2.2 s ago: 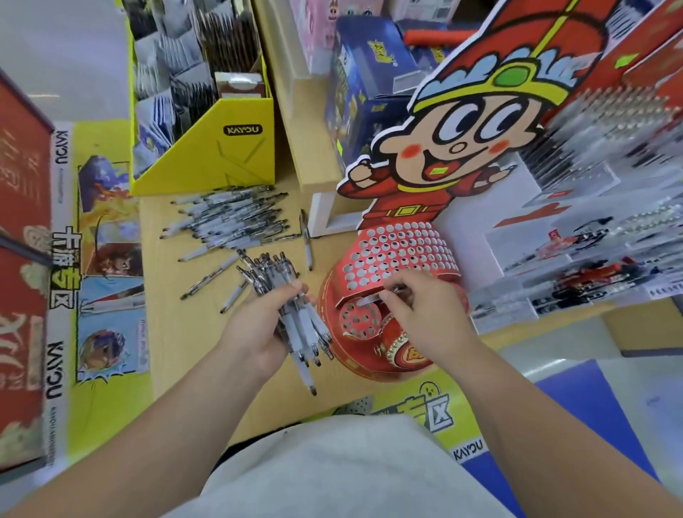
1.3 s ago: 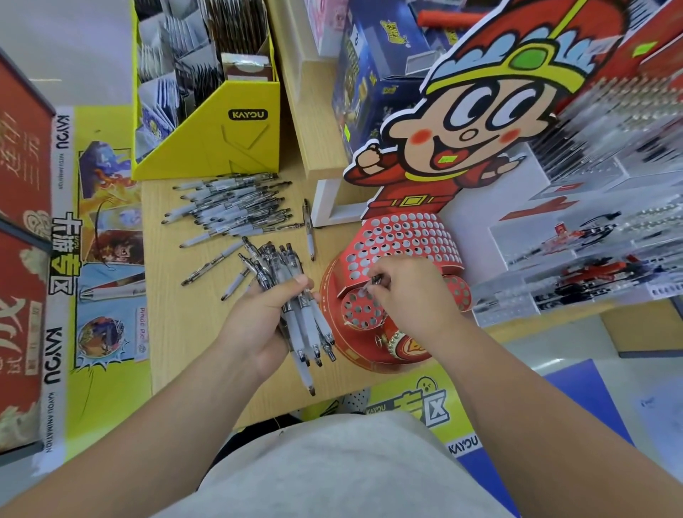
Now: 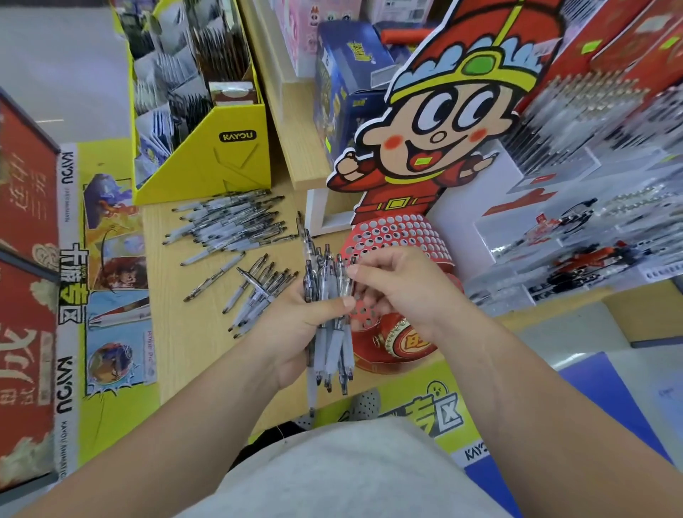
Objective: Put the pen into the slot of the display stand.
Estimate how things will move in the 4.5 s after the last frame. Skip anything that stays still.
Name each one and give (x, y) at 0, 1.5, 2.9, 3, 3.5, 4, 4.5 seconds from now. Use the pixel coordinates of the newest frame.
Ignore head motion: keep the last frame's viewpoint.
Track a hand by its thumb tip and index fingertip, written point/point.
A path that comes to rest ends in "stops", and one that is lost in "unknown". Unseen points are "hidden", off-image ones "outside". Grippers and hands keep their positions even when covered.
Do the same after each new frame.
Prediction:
bunch of grey pens: (328, 318) (306, 316) (327, 316) (325, 316) (304, 317) (289, 323) (283, 322)
grey gel pen: (348, 304) (369, 284) hidden hidden hidden hidden hidden
grey gel pen: hidden hidden (363, 305) (365, 300) (375, 278) (363, 281) (357, 289)
left hand: (358, 304)/(353, 287) (327, 291)/(317, 285) (360, 306)/(360, 287) (357, 309)/(358, 289) (334, 299)/(327, 290) (312, 300)/(309, 289) (304, 297)/(302, 288)
right hand: (347, 270)/(350, 275) (373, 279)/(379, 275) (377, 266)/(374, 273) (379, 263)/(375, 269) (390, 250)/(393, 246) (359, 277)/(361, 263) (350, 291)/(354, 280)

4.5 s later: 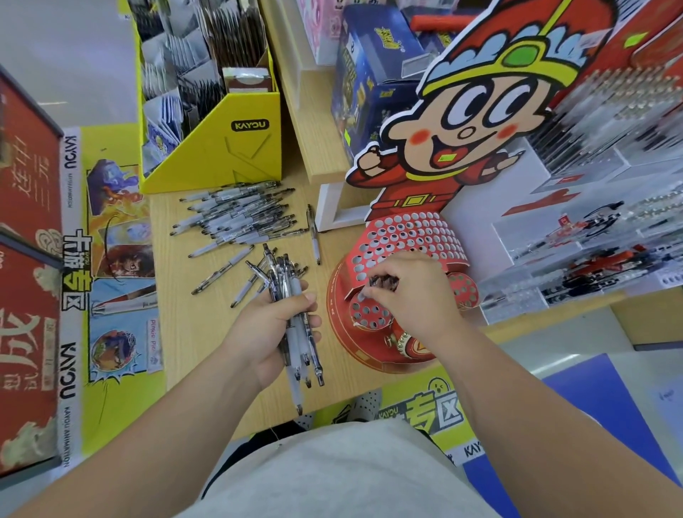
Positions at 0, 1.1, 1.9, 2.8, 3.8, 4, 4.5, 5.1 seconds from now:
bunch of grey pens: (293, 320) (337, 319) (364, 338) (344, 370) (356, 362) (359, 361) (406, 350) (362, 345)
grey gel pen: hidden (359, 298) (416, 301) (413, 297) (395, 289) hidden hidden hidden
left hand: (316, 296)/(313, 285) (377, 321)/(376, 307) (394, 318)/(393, 314) (352, 330)/(354, 331) (370, 321)/(369, 315) (381, 327)/(379, 320) (450, 338)/(426, 329) (387, 310)/(381, 302)
right hand: (362, 290)/(367, 279) (370, 260)/(369, 275) (430, 271)/(428, 279) (413, 293)/(411, 289) (392, 292)/(399, 294) (398, 302)/(401, 270) (441, 280)/(439, 295) (476, 316)/(484, 313)

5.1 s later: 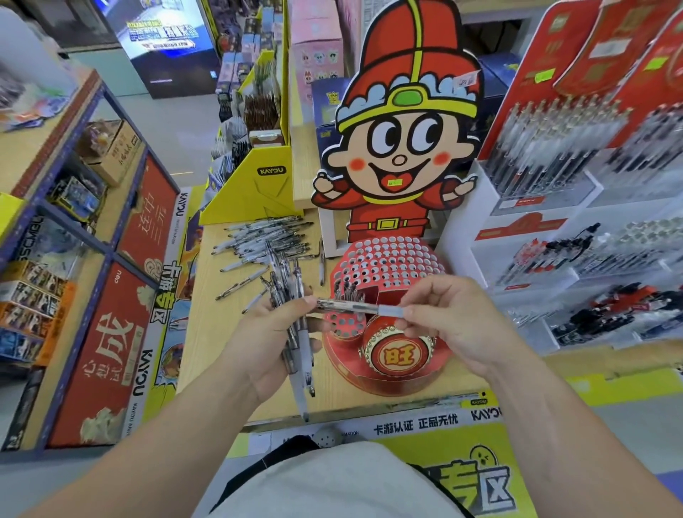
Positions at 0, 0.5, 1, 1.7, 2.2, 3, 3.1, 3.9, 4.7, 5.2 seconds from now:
bunch of grey pens: (291, 326) (293, 334) (300, 331) (246, 323) (250, 322) (262, 325) (270, 326) (272, 342) (262, 340) (272, 338)
grey gel pen: (361, 308) (345, 343) (360, 324) (332, 295) (326, 299) (323, 295) hidden hidden hidden hidden
grey gel pen: hidden hidden hidden hidden hidden hidden (286, 314) (368, 288) (338, 310) (339, 306)
left hand: (316, 298)/(316, 295) (312, 310)/(308, 302) (326, 303)/(321, 304) (269, 298)/(270, 302) (273, 298)/(274, 300) (287, 313)/(289, 313) (297, 321)/(295, 318) (299, 316)/(298, 320) (289, 314)/(289, 316) (296, 318)/(303, 317)
right hand: (402, 316)/(403, 310) (340, 353)/(334, 338) (352, 306)/(353, 297) (340, 296)/(342, 288) (327, 298)/(329, 295) (315, 296)/(323, 280) (304, 293)/(305, 289) (380, 275)/(386, 269) (340, 308)/(341, 299) (337, 304)/(342, 299)

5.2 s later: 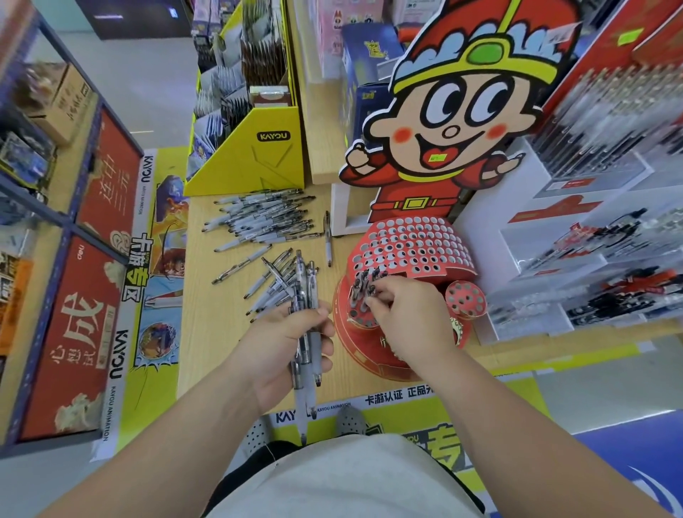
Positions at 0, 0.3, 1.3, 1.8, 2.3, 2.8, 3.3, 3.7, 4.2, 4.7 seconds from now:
bunch of grey pens: (304, 336) (324, 339) (317, 352) (297, 360) (299, 357) (298, 353) (307, 350) (332, 361) (324, 359) (316, 360)
grey gel pen: hidden (345, 312) (425, 284) (388, 295) (381, 295) (381, 294) (377, 293) hidden hidden hidden
grey gel pen: hidden hidden hidden hidden hidden hidden hidden (366, 303) (417, 277) (401, 295)
left hand: (330, 312)/(336, 311) (357, 321)/(363, 319) (337, 315)/(349, 320) (311, 323)/(323, 316) (311, 323)/(321, 314) (312, 319)/(322, 310) (323, 319)/(335, 311) (375, 342)/(396, 340) (332, 298)/(344, 312) (310, 331)/(317, 317)
right hand: (367, 293)/(370, 287) (361, 281)/(362, 280) (441, 260)/(441, 262) (394, 289)/(393, 286) (384, 291)/(387, 295) (388, 292)/(387, 283) (377, 296)/(377, 288) (382, 277)/(363, 270) (442, 256)/(435, 258) (404, 291)/(406, 288)

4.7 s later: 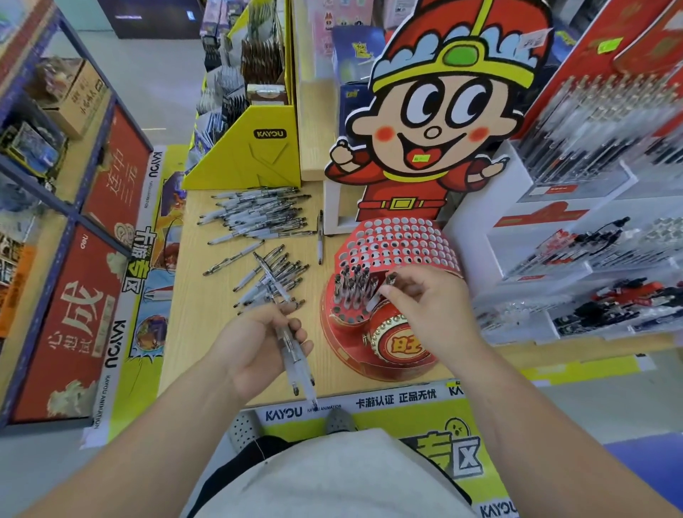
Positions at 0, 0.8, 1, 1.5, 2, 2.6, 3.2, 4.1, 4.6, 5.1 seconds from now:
bunch of grey pens: (292, 352) (285, 339) (288, 340) (290, 344) (316, 345) (281, 344) (285, 344) (295, 345) (297, 350) hidden
grey gel pen: hidden hidden hidden (302, 336) (334, 344) (385, 300) (366, 305) (364, 308) hidden hidden
grey gel pen: hidden hidden hidden hidden hidden hidden hidden (302, 336) (318, 335) (335, 330)
left hand: (289, 324)/(297, 310) (299, 304)/(301, 304) (297, 303)/(306, 303) (315, 317)/(317, 304) (353, 320)/(359, 315) (280, 316)/(305, 310) (289, 318)/(308, 307) (305, 318)/(315, 311) (330, 326)/(333, 319) (315, 310)/(335, 321)
right hand: (383, 288)/(385, 286) (372, 303)/(372, 299) (368, 300)/(373, 303) (371, 305)/(374, 292) (360, 308)/(355, 317) (396, 290)/(401, 292) (369, 300)/(372, 295) (361, 306)/(366, 304) (357, 297)/(352, 295) (374, 298)/(368, 298)

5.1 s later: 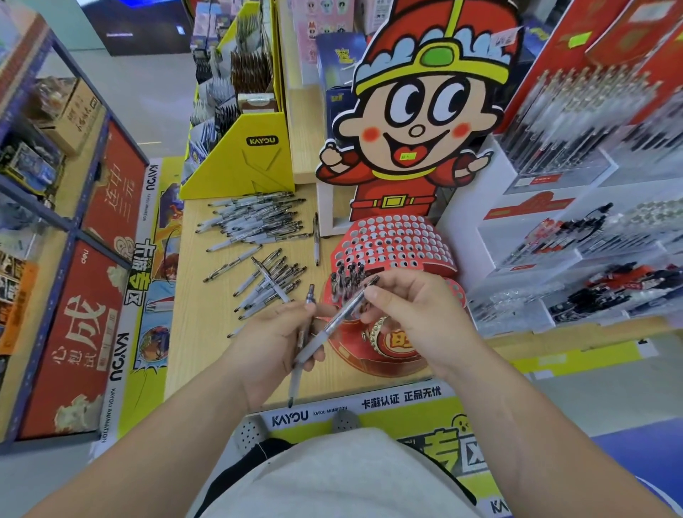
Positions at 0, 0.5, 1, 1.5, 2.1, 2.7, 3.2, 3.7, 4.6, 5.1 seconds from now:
grey gel pen: (332, 325) (355, 300) (354, 304) (355, 305) hidden hidden hidden hidden hidden hidden
grey gel pen: (301, 346) (271, 345) (275, 345) (280, 342) (324, 313) (348, 288) (336, 292) (336, 292) (341, 297) (332, 300)
grey gel pen: (271, 280) (271, 280) (271, 280) (271, 280) (271, 280) (271, 280) (268, 278) (274, 268) (285, 278) (284, 284)
left hand: (313, 307)/(333, 317) (274, 306)/(296, 310) (277, 306)/(300, 309) (286, 302)/(293, 307) (325, 303)/(337, 318) (271, 286)/(269, 283) (274, 266)/(257, 286) (275, 260)/(276, 266) (282, 261)/(291, 270) (281, 269)/(292, 272)
right hand: (368, 292)/(363, 292) (367, 291)/(365, 279) (353, 306)/(354, 292) (352, 305)/(354, 292) (335, 300)/(332, 291) (363, 283)/(364, 277) (348, 293)/(352, 284) (345, 287)/(351, 281) (342, 285)/(349, 283) (334, 298)/(338, 291)

